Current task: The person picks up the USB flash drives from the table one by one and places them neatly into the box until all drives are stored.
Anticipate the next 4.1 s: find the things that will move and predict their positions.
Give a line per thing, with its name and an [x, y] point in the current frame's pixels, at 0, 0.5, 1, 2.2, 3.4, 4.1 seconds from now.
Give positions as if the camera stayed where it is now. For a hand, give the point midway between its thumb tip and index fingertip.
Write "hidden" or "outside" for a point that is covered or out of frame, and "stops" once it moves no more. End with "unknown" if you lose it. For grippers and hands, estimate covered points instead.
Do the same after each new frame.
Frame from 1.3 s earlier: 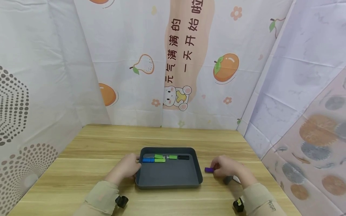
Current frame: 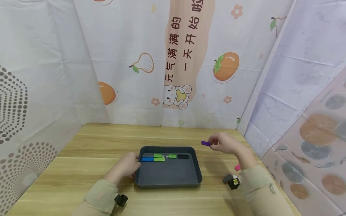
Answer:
purple USB flash drive: [206, 143] [200, 142] [191, 143] [171, 156] [170, 159] [170, 159]
right hand: [209, 148] [203, 146] [194, 147] [174, 159] [174, 159] [185, 149]

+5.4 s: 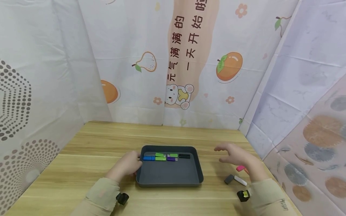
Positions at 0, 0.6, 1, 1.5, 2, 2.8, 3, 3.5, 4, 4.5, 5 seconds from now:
dark gray USB flash drive: [229, 179] [229, 179] [229, 179] [229, 179] [229, 179] [229, 179] [229, 179] [227, 178] [226, 175] [224, 173] [223, 168]
right hand: [217, 156] [225, 162] [228, 166] [230, 170] [232, 176] [232, 181] [232, 181] [231, 180] [229, 180] [228, 177] [226, 171]

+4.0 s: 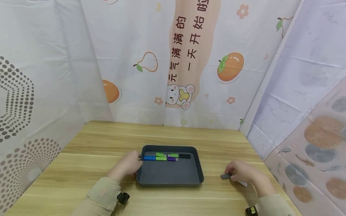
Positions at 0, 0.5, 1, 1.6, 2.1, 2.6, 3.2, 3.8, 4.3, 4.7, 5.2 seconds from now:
dark gray USB flash drive: [226, 176] [225, 174] [223, 168] [216, 158] [211, 150] [205, 144] [198, 142] [191, 146] [187, 150] [185, 153] [184, 156]
right hand: [230, 180] [228, 177] [227, 171] [219, 161] [214, 154] [207, 148] [200, 146] [193, 150] [189, 154] [187, 156] [187, 159]

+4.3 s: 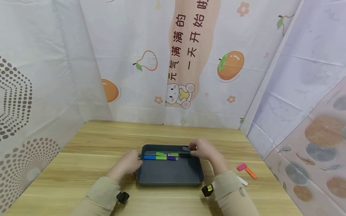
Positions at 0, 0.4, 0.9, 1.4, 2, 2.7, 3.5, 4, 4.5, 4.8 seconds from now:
dark gray USB flash drive: [187, 149] [185, 152] [184, 155] [184, 158] stops
right hand: [189, 153] [187, 156] [187, 158] [187, 160] [187, 161] [187, 160] [190, 151] [196, 146] [207, 147] [215, 149]

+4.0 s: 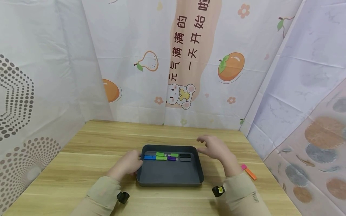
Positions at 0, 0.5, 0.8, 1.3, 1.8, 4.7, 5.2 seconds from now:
right hand: [196, 147] [207, 148] [215, 150] [226, 153] [238, 159] [255, 180] [255, 177]

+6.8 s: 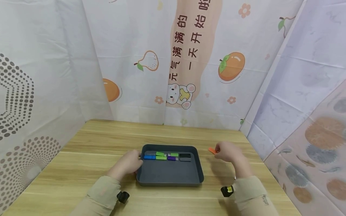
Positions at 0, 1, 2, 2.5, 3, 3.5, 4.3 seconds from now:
orange USB flash drive: [212, 151] [176, 149] [151, 157] [149, 160] stops
right hand: [216, 157] [179, 154] [154, 161] [152, 164] [151, 164] [151, 164] [157, 154]

